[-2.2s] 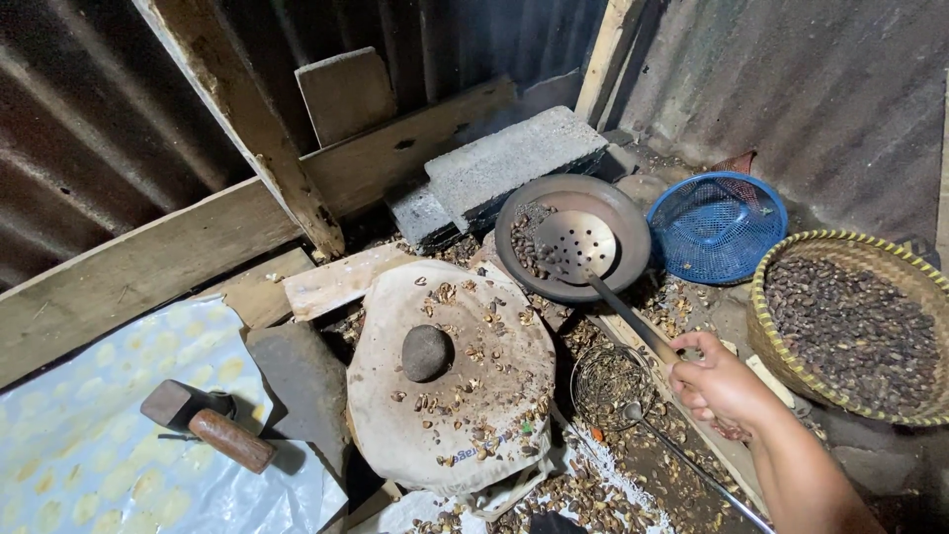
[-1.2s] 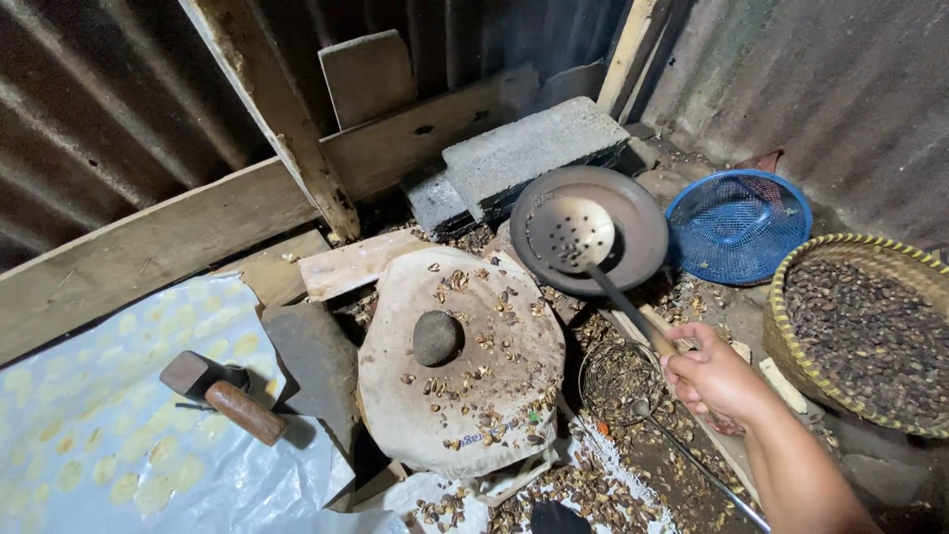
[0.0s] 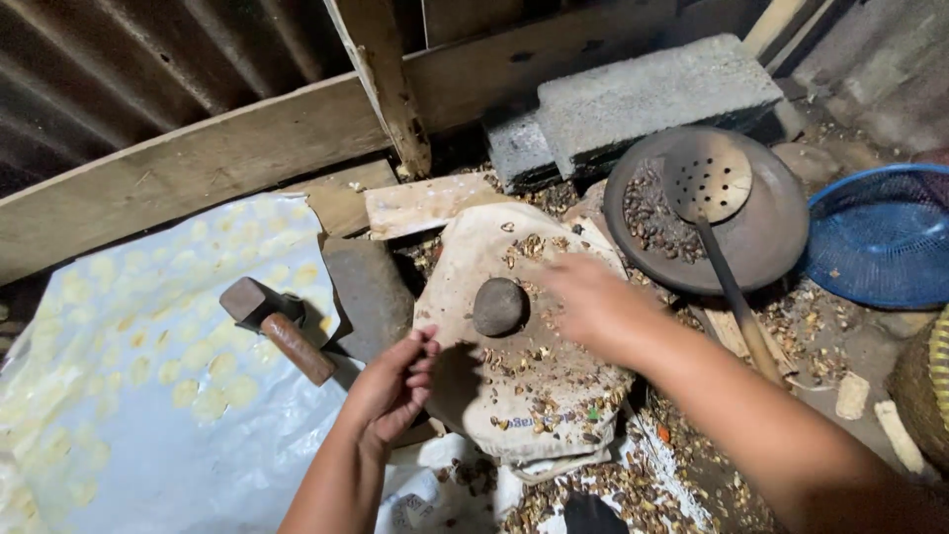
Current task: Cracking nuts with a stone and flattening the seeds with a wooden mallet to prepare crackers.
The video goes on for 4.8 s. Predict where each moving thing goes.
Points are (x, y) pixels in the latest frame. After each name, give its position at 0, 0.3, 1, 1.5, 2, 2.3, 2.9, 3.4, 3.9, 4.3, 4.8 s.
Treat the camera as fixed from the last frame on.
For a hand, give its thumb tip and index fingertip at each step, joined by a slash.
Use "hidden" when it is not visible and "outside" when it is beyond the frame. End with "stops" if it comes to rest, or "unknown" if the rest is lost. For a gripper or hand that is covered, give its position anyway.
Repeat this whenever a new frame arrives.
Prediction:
round gray stone: (500, 307) (510, 353) (536, 351) (540, 356) (527, 344) (519, 351) (511, 337) (509, 336) (481, 353) (493, 340) (475, 338)
left hand: (413, 333)/(433, 328) (446, 355)/(458, 352) (508, 365)/(503, 352) (504, 362)/(495, 359) (488, 369)/(484, 349) (493, 358)/(485, 351) (475, 363)/(472, 353) (484, 353)/(474, 350) (468, 371)/(462, 359) (473, 360)/(463, 354) (449, 380)/(449, 370)
right hand: (572, 314)/(525, 271) (517, 375)/(490, 335) (537, 364)/(536, 324) (539, 372)/(544, 335) (530, 353)/(533, 321) (522, 364)/(528, 324) (508, 351)/(520, 317) (509, 348)/(519, 315) (486, 370)/(485, 340) (493, 355)/(501, 320) (479, 353)/(480, 315)

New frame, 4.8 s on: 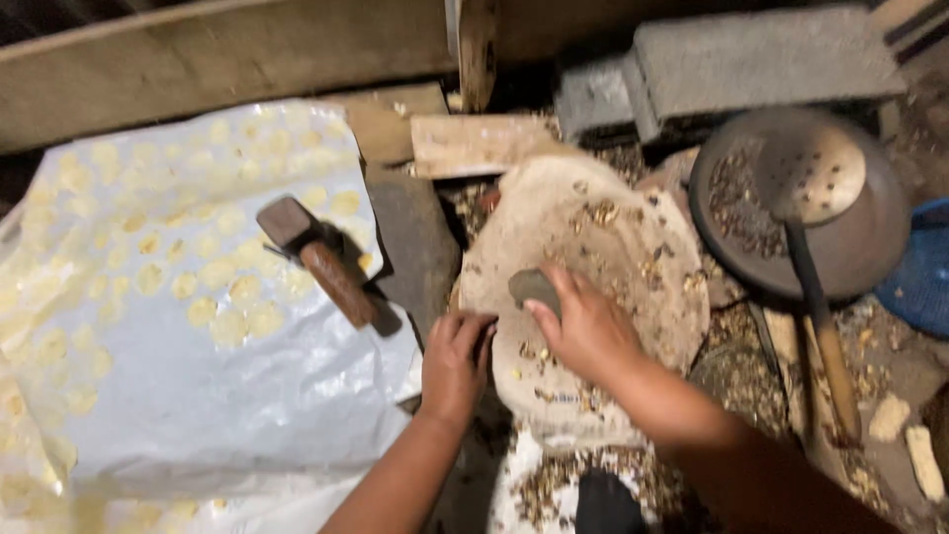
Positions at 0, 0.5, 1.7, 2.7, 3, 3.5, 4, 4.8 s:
round gray stone: (535, 291) (508, 296) (602, 239) stops
pale shelled seed: hidden hidden hidden (550, 339) (598, 318) (538, 359) (462, 333) (476, 340)
left hand: (495, 329)/(496, 319) (485, 329)/(468, 288) (415, 309)/(434, 286) (536, 318)/(544, 323) (525, 324)/(536, 324) (466, 282)/(470, 319) (461, 313)/(475, 321) (468, 325)/(486, 314)
right hand: (536, 307)/(541, 266) (509, 316)/(512, 278) (563, 323)/(559, 317) (561, 351)/(551, 339) (620, 314)/(589, 302) (527, 368)/(522, 358) (516, 341)/(512, 336) (579, 305)/(577, 289)

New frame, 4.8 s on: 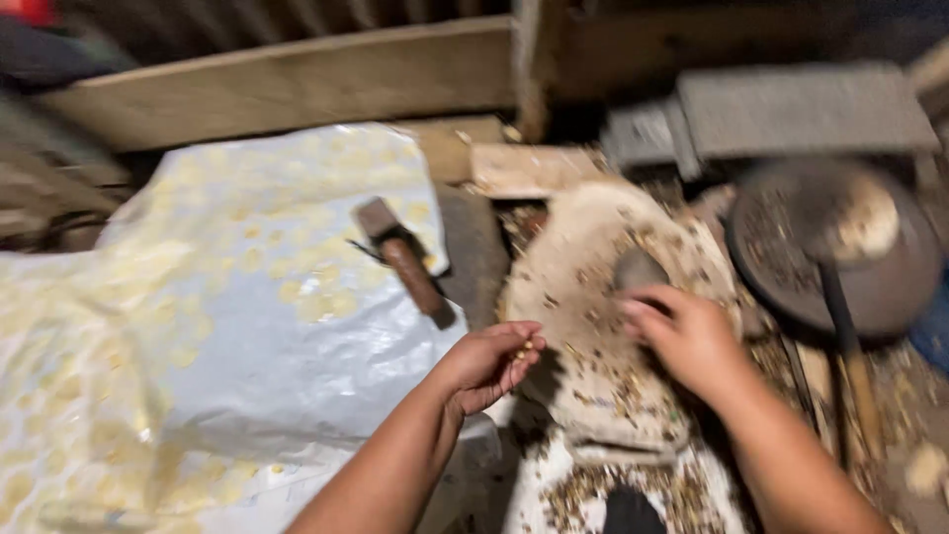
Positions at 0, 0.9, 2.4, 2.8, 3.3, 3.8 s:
square-headed mallet with wooden handle: (396, 249) (389, 197) (300, 287) (263, 255) (275, 287) (250, 244)
left hand: (520, 334)/(536, 326) (251, 327)/(254, 313) (258, 301)/(255, 296) (247, 294)/(247, 288) (237, 319)/(237, 311) (261, 297)/(256, 296)
right hand: (627, 322)/(626, 308) (390, 224)/(415, 222) (300, 309)/(324, 294) (264, 290)/(287, 286) (278, 308)/(300, 292) (248, 271)/(284, 259)

